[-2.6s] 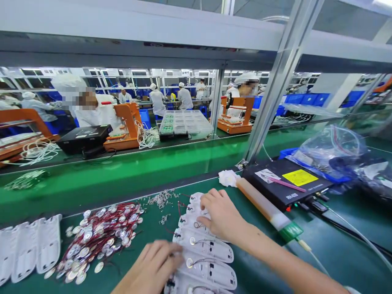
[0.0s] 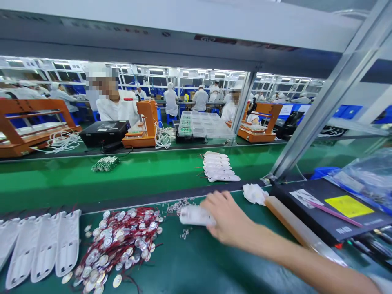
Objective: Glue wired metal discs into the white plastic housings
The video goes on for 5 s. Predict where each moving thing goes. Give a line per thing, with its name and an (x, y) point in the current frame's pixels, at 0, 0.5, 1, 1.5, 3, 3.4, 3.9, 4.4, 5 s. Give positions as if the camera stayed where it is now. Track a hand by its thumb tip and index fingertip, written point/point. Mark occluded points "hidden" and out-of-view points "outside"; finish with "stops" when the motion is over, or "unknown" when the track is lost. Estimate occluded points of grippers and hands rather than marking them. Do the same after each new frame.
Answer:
single white plastic housing: (199, 216) (193, 165) (259, 177) stops
right hand: (210, 226)/(204, 214) (193, 167)/(194, 161) (116, 257)/(109, 279) unknown

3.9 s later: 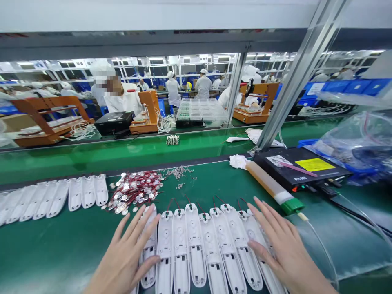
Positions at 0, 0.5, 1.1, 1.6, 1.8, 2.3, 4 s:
row of empty white plastic housings: (199, 247) (193, 222) (202, 216) (203, 213) (206, 213) (206, 208) (222, 189)
amber glue syringe with green cap: (273, 187) (273, 187) (273, 187) (273, 187) (273, 187) (273, 187) (268, 164)
left hand: (160, 252)/(162, 218) (167, 243)/(178, 222) (187, 232)/(201, 214) (190, 234)/(199, 214) (194, 235)/(199, 213) (196, 226)/(197, 209) (253, 158)/(255, 145)
right hand: (246, 239)/(247, 207) (233, 216)/(234, 199) (216, 254)/(224, 209) (239, 218)/(249, 195) (236, 210)/(242, 189) (221, 190)/(224, 175) unknown

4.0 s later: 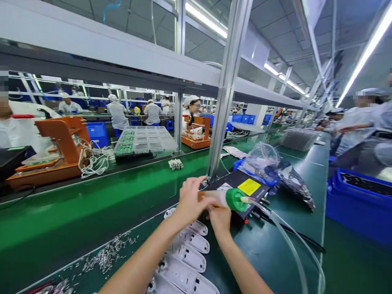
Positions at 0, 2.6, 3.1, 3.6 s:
amber glue syringe with green cap: (220, 198) (299, 200) (263, 196) (236, 193)

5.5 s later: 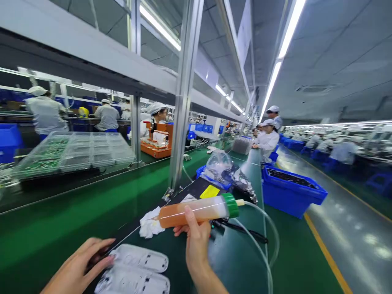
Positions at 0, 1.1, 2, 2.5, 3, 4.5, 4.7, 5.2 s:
amber glue syringe with green cap: (197, 212) (178, 225) (179, 222) (177, 223) (179, 221) (178, 220) (178, 221) (192, 225)
left hand: (117, 249)/(121, 241) (123, 259)/(131, 244) (124, 258)/(130, 245) (124, 258)/(130, 246) (123, 259)/(130, 246) (123, 258)/(129, 247) (123, 258)/(130, 247) (110, 289)/(124, 260)
right hand: (189, 204)/(184, 210) (150, 237)/(155, 242) (152, 236)/(160, 240) (151, 236)/(158, 242) (153, 232)/(159, 238) (155, 231)/(161, 238) (157, 227)/(162, 236) (170, 232)/(176, 233)

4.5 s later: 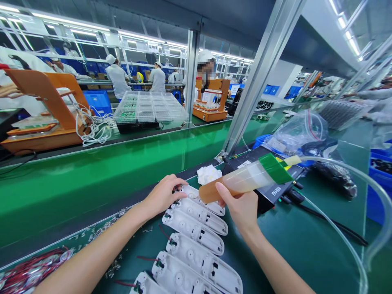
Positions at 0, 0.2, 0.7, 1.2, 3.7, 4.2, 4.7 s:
amber glue syringe with green cap: (243, 181) (243, 182) (271, 191) (249, 192) hidden (247, 202) (243, 202)
left hand: (184, 194)/(188, 187) (184, 193)/(188, 187) (178, 209)/(186, 195) (180, 208)/(186, 196) (173, 221)/(181, 205) (175, 222)/(182, 210) (176, 222)/(182, 209)
right hand: (217, 183)/(220, 191) (220, 180)/(222, 190) (239, 189)/(241, 192) (217, 194)/(220, 196) unknown

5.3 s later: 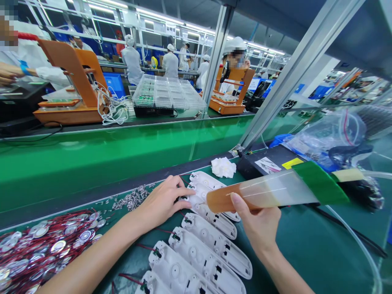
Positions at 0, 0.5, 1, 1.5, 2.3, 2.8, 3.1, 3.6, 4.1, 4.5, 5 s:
amber glue syringe with green cap: (272, 190) (272, 189) (297, 191) (296, 207) (295, 233) (301, 234) (300, 234) (303, 232) (318, 228) (328, 283) (305, 275)
left hand: (189, 203)/(195, 193) (190, 203)/(196, 193) (190, 203)/(196, 193) (194, 235)/(203, 219) (195, 234)/(203, 218) (194, 233)/(203, 218) (195, 233)/(203, 218) (194, 233)/(203, 218) (194, 232)/(203, 217) (179, 251)/(193, 231) (182, 253)/(193, 234)
right hand: (232, 190)/(236, 196) (234, 190)/(238, 193) (273, 185)/(265, 185) unknown

